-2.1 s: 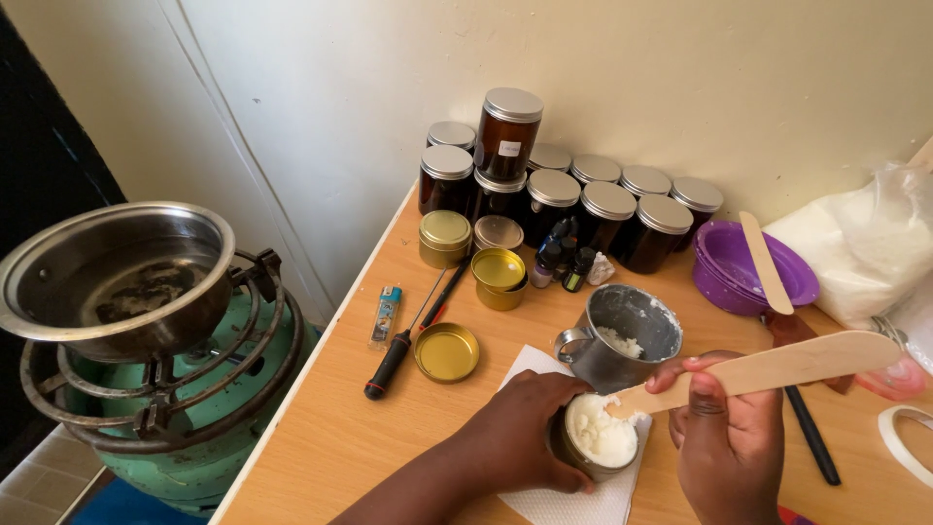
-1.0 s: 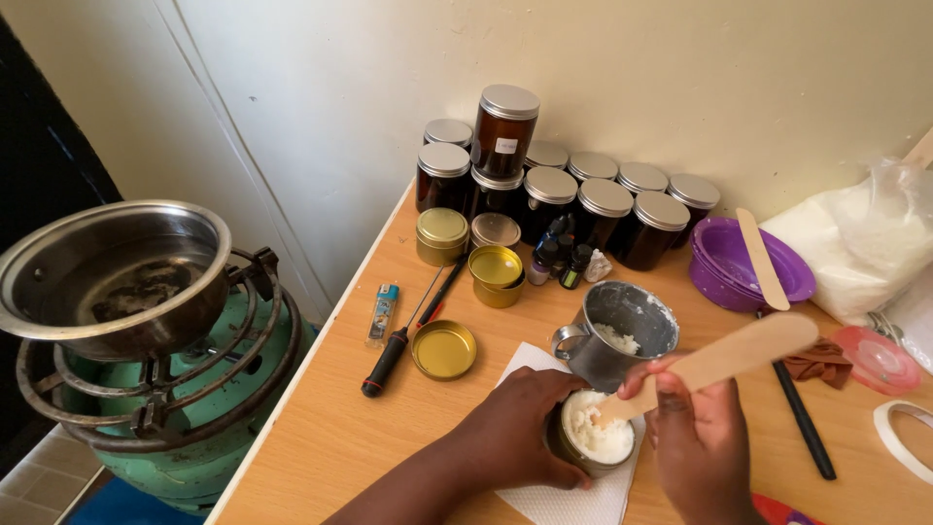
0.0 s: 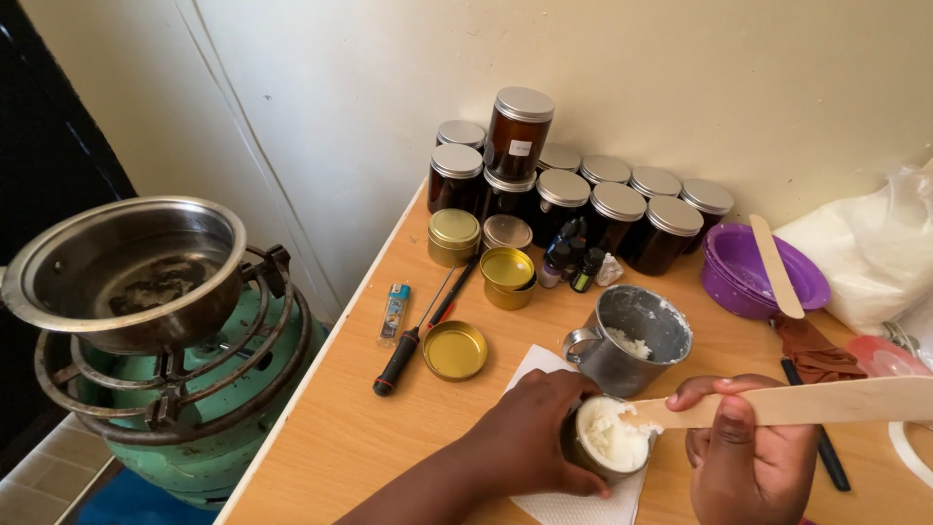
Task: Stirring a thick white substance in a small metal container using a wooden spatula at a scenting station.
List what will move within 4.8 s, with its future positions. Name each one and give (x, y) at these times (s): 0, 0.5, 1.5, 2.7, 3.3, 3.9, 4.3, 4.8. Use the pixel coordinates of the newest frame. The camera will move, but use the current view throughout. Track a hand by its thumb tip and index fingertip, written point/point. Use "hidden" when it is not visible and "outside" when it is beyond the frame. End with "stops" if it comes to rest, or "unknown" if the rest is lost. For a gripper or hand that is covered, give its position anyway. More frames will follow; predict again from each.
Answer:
wooden spatula: (787, 404) (784, 395) (718, 373) (714, 374) (778, 372) (783, 379) (760, 376) (760, 366)
small round tin of white substance: (609, 439) (611, 447) (607, 448) (601, 413) (599, 407) (602, 433) (603, 444) (603, 444)
left hand: (601, 504)/(601, 396) (592, 506)/(610, 413) (590, 504)/(605, 407) (592, 463)/(593, 368) (613, 462)/(581, 367) (603, 487)/(594, 395) (592, 384)/(547, 318) (590, 383)/(581, 391)
right hand: (735, 397)/(731, 387) (724, 396)/(718, 386) (678, 385)/(666, 380) (694, 373)/(686, 369) (752, 357)/(750, 360) (766, 361)/(742, 357) (747, 373)/(750, 354) (741, 366)/(751, 352)

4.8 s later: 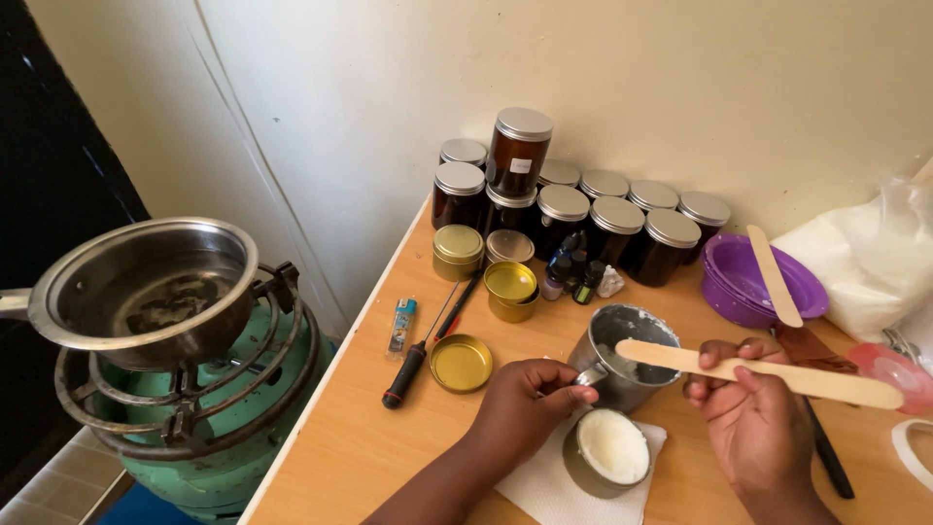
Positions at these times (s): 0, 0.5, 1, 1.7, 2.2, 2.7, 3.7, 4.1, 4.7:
wooden spatula: (760, 373) (798, 365) (809, 370) (798, 362) (774, 386) (772, 413) (733, 390) (723, 386) (695, 394)
left hand: (594, 392)/(585, 401) (593, 393)/(585, 402) (590, 391)/(583, 400) (612, 477)/(579, 380) (607, 506)/(596, 393) (605, 509)/(605, 410) stops
right hand: (741, 374)/(750, 360) (781, 371)/(796, 360) (810, 373)/(827, 364) (848, 360)/(809, 354) (789, 376)/(763, 359) (754, 402)/(766, 385) (710, 388)/(710, 381) (706, 383)/(701, 379) (707, 373)/(692, 373)

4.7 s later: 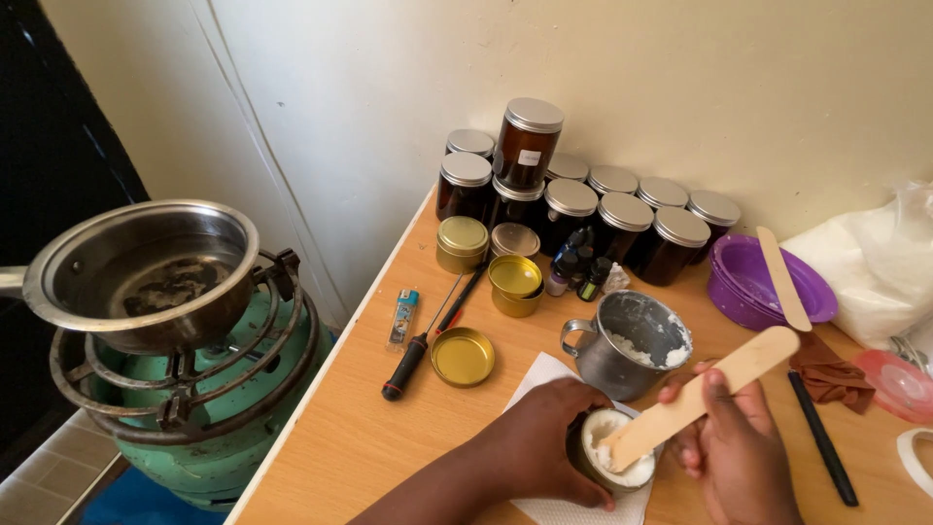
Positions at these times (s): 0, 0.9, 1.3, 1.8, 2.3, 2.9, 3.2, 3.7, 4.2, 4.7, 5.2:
wooden spatula: (703, 395) (784, 422) (746, 404) (710, 381) (753, 393) (785, 431) (785, 426) (787, 421) (761, 401) (712, 378) (776, 391)
left hand: (606, 513)/(611, 414) (595, 502)/(619, 408) (593, 500)/(622, 413) (593, 498)/(623, 419) (601, 507)/(620, 402) (610, 522)/(619, 388) (598, 506)/(620, 409) (598, 507)/(618, 416) (597, 508)/(620, 420) (594, 506)/(622, 421) (596, 512)/(619, 378)
right hand: (716, 375)/(700, 374) (763, 406)/(765, 396) (720, 400)/(718, 394) (709, 371)/(693, 370) (743, 386)/(732, 383) (782, 418)/(782, 414) (763, 416)/(762, 408) (758, 409)/(754, 402) (738, 393)/(734, 386) (707, 373)/(689, 374) (765, 381)/(752, 378)

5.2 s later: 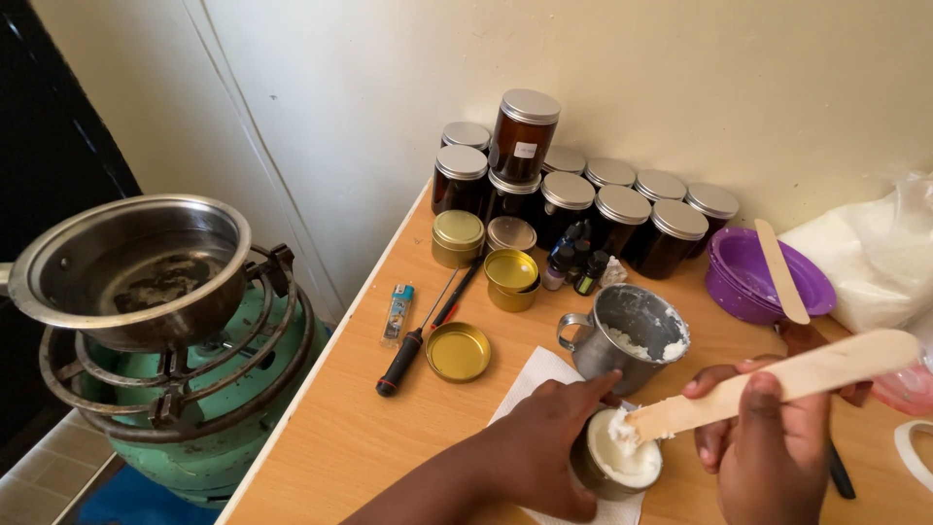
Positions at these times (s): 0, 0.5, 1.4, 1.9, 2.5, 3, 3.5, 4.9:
wooden spatula: (773, 385) (735, 400) (726, 380) (694, 381) (742, 382) (804, 359) (745, 358) (782, 354)
metal mug with handle: (631, 337) (631, 337) (631, 337) (631, 337) (631, 337) (631, 337) (631, 337) (606, 332)
left hand: (591, 508)/(615, 373) (610, 516)/(611, 404) (596, 509)/(616, 417) (597, 509)/(621, 436) (603, 508)/(612, 417) (627, 479)/(596, 397) (586, 375)/(558, 311) (597, 385)/(594, 399)
right hand: (761, 375)/(748, 372) (706, 400)/(696, 396) (705, 380)/(695, 377) (699, 364)/(680, 371) (754, 361)/(741, 362) (828, 351)/(802, 346) (769, 358)/(752, 335) (791, 340)/(782, 346)

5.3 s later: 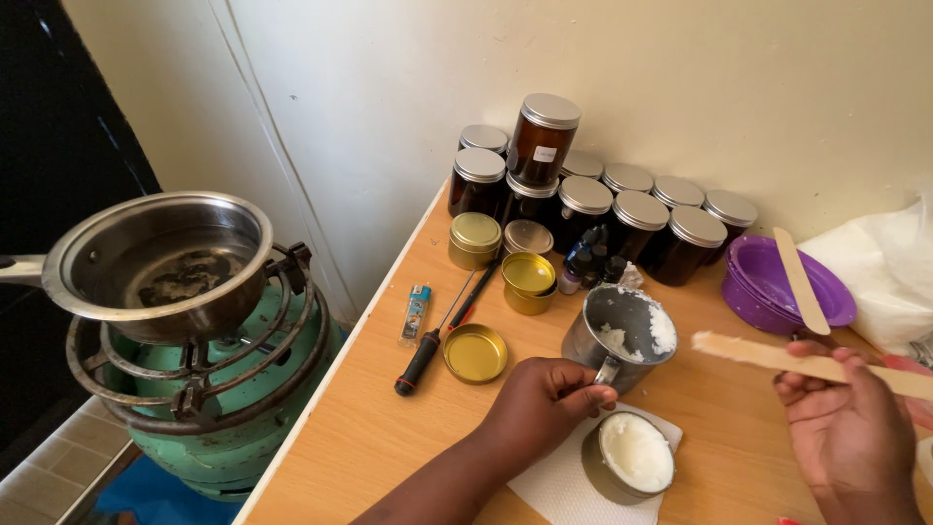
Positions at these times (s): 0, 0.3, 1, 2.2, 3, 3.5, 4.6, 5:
wooden spatula: (819, 367) (824, 338) (734, 285) (738, 279) (691, 265) (682, 260) (743, 331) (784, 319)
left hand: (614, 392)/(609, 407) (614, 395)/(607, 406) (612, 389)/(602, 411) (612, 390)/(603, 413) (611, 389)/(601, 413) (609, 386)/(593, 412) stops
right hand: (847, 357)/(842, 360) (885, 342)/(853, 326) (687, 289)/(699, 292) (691, 284)/(700, 290) (644, 278)/(679, 311) (645, 274)/(659, 307) (752, 329)/(750, 324) (803, 315)/(808, 306)

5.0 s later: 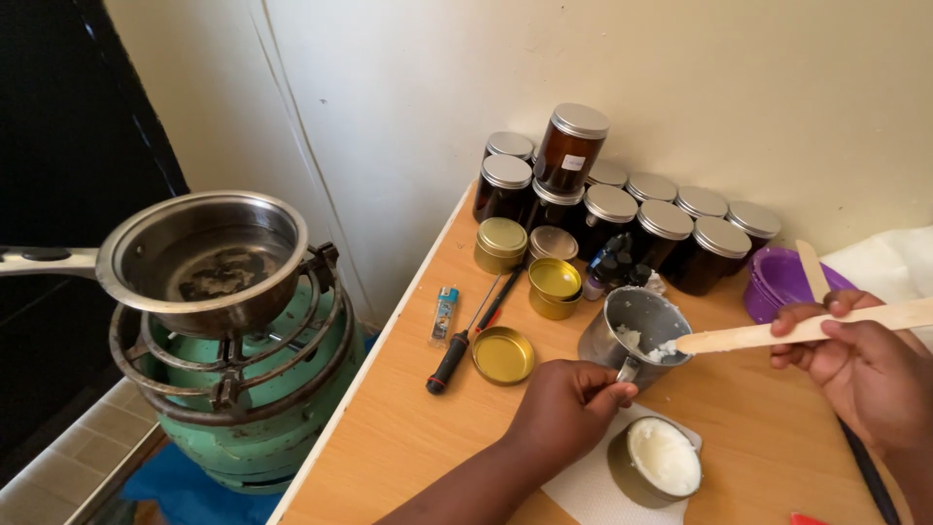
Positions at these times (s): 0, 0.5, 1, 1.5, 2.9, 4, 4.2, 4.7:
wooden spatula: (809, 330) (794, 311) (776, 315) (763, 315) (779, 331) (755, 429) (756, 417) (751, 418)
left hand: (633, 388)/(618, 411) (631, 388)/(623, 413) (625, 384)/(616, 407) (617, 380)/(608, 400) (618, 379)/(604, 399) (680, 524)/(640, 449) (674, 509)/(649, 444) (672, 508)/(643, 448)
right hand: (828, 326)/(834, 318) (816, 290)/(807, 304) (783, 302)/(770, 301) (784, 308)/(787, 307) (806, 325)/(812, 333) (803, 394)/(772, 394) (808, 392)/(772, 391) (765, 400)/(753, 395)

